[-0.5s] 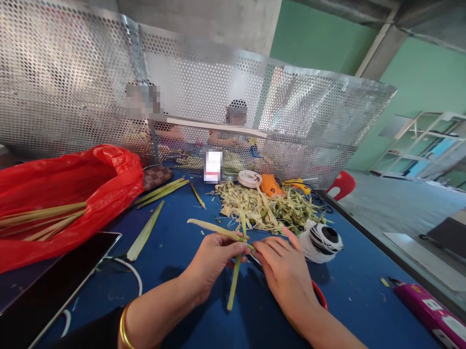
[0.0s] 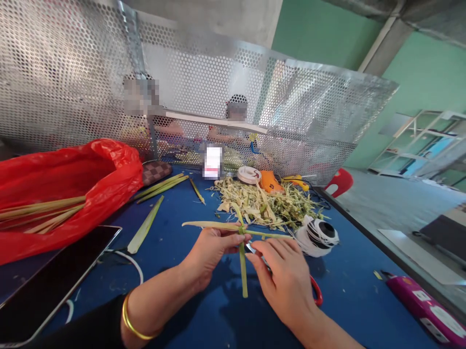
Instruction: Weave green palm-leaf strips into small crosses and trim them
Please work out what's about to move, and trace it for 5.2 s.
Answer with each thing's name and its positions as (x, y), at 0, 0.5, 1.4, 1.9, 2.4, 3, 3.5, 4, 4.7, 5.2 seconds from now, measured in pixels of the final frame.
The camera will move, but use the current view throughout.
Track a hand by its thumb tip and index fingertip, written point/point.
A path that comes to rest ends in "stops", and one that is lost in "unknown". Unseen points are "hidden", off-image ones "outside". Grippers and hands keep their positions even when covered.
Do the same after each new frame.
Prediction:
woven green palm-leaf cross: (241, 231) (245, 237) (256, 235) (252, 241) (242, 237) (239, 233) (244, 241) (251, 262) (241, 248) (242, 244)
left hand: (248, 235)/(246, 228) (250, 242)/(247, 233) (255, 248)/(258, 228) (257, 240)/(256, 238) (248, 239)/(247, 234) (244, 231)/(244, 233) (249, 236)/(251, 240) (268, 278)/(266, 290) (256, 242)/(253, 246) (251, 240)/(249, 238)
right hand: (254, 252)/(250, 249) (245, 256)/(249, 270) (264, 235)/(261, 239) (257, 237)/(255, 244) (248, 255)/(255, 269) (253, 254)/(255, 267) (270, 237)/(262, 232) (247, 257)/(253, 266) (251, 261)/(242, 262) (250, 270)/(234, 254)

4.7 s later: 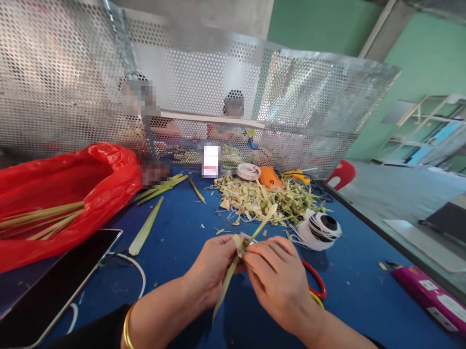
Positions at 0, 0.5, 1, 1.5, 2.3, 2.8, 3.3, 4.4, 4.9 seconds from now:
woven green palm-leaf cross: (241, 247) (243, 243) (244, 244) (247, 239) (251, 240) (244, 236) (242, 235) (237, 234) (249, 242)
left hand: (256, 241)/(253, 244) (251, 238)/(249, 236) (249, 236)/(249, 239) (248, 229)/(250, 233) (256, 241)/(260, 236) (242, 232)/(242, 226) (246, 234)/(241, 227) (243, 232)/(240, 227) (258, 248)/(259, 248)
right hand: (252, 260)/(243, 261) (251, 268)/(235, 253) (247, 268)/(234, 253) (253, 239)/(257, 250) (257, 234)/(263, 247) (254, 241)/(255, 240) (246, 252)/(243, 257) (255, 250)/(244, 243) (263, 240)/(259, 251)

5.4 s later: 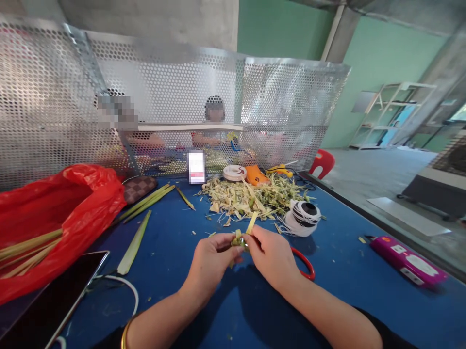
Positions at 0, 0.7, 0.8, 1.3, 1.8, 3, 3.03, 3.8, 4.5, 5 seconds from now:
woven green palm-leaf cross: (240, 239) (228, 235) (230, 237) (237, 244) (239, 242) (242, 249) (242, 249) (257, 281) (253, 266) (255, 277)
left hand: (249, 247)/(247, 239) (231, 232)/(224, 229) (232, 234)/(223, 230) (240, 242)/(232, 239) (241, 245)/(234, 242) (247, 255)/(242, 246) (246, 255)/(241, 247) (258, 291)/(254, 296) (252, 272)/(251, 278) (251, 289)/(248, 300)
right hand: (246, 236)/(253, 249) (275, 232)/(247, 233) (263, 239)/(248, 233) (251, 223)/(249, 230) (247, 236)/(251, 242) (250, 241)/(245, 235) (250, 241)/(244, 235) (244, 236)/(250, 249) (253, 224)/(258, 236) (247, 229)/(250, 239)

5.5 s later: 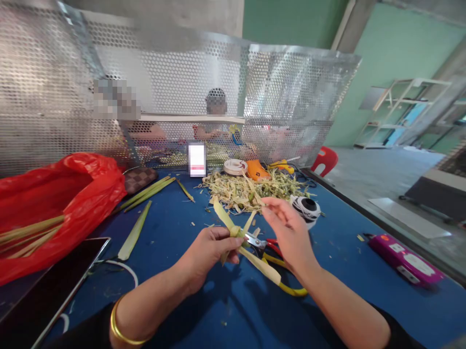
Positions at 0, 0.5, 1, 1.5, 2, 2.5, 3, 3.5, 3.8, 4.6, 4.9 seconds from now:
woven green palm-leaf cross: (238, 237) (241, 242) (248, 256) (240, 247) (227, 230) (226, 224) (230, 228) (232, 224) (234, 226) (229, 226) (229, 229)
left hand: (248, 240)/(248, 245) (249, 248)/(247, 254) (254, 264)/(246, 275) (250, 250)/(242, 264) (237, 228)/(237, 233) (234, 225)/(234, 233) (236, 226)/(235, 236) (238, 226)/(235, 224) (237, 229)/(234, 221) (238, 227)/(235, 231) (236, 230)/(238, 228)
right hand: (264, 209)/(263, 204) (248, 223)/(249, 230) (242, 239)/(251, 246) (246, 231)/(238, 233) (282, 215)/(272, 209) (224, 241)/(230, 250) (222, 246)/(228, 262) (225, 250)/(225, 263) (221, 256)/(223, 272) (242, 241)/(244, 257) (246, 238)/(246, 242)

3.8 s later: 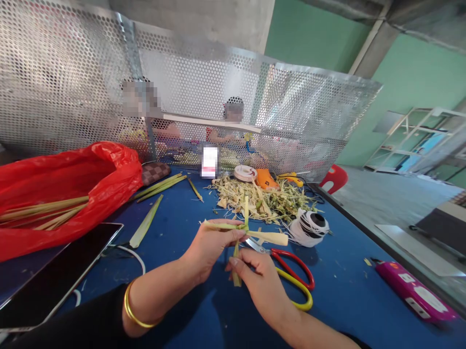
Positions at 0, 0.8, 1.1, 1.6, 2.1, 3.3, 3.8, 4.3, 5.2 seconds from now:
woven green palm-leaf cross: (244, 229) (239, 228) (239, 231) (252, 263) (254, 272) (247, 249) (248, 243) (245, 232) (239, 228)
left hand: (247, 232)/(244, 224) (248, 231)/(244, 234) (246, 233)/(246, 232) (262, 258)/(257, 272) (260, 273)/(259, 288) (258, 251)/(256, 256) (255, 240)/(254, 247) (252, 236)/(253, 237) (242, 231)/(244, 228)
right hand: (229, 256)/(228, 273) (250, 245)/(251, 261) (256, 243)/(255, 246) (249, 241)/(261, 252) (250, 238)/(259, 249) (257, 232)/(265, 245) (260, 225)/(257, 233) (241, 244)/(242, 256) (268, 223)/(272, 213)

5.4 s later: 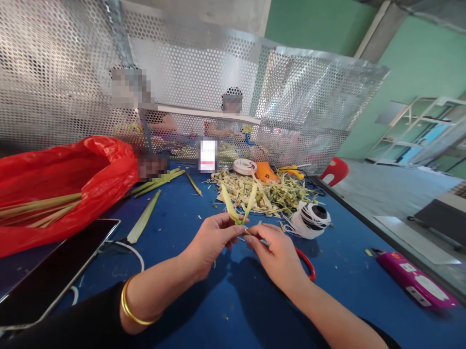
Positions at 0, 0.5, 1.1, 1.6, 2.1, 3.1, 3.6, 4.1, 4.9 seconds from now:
woven green palm-leaf cross: (241, 225) (241, 226) (249, 242) (250, 256) (246, 233) (232, 250) (238, 258) (230, 247) (228, 246)
left hand: (249, 227)/(248, 225) (248, 228)/(246, 233) (254, 244)/(258, 247) (258, 260)/(247, 271) (247, 220)/(251, 237) (236, 250)/(240, 246) (245, 255)/(249, 260) (232, 240)/(237, 249) (236, 249)/(236, 247)
right hand: (248, 235)/(249, 243) (250, 243)/(259, 263) (263, 225)/(261, 230) (252, 234)/(258, 247) (281, 206)/(271, 207) (239, 256)/(239, 270) (245, 242)/(240, 247) (242, 248)/(241, 258) (234, 278)/(234, 291)

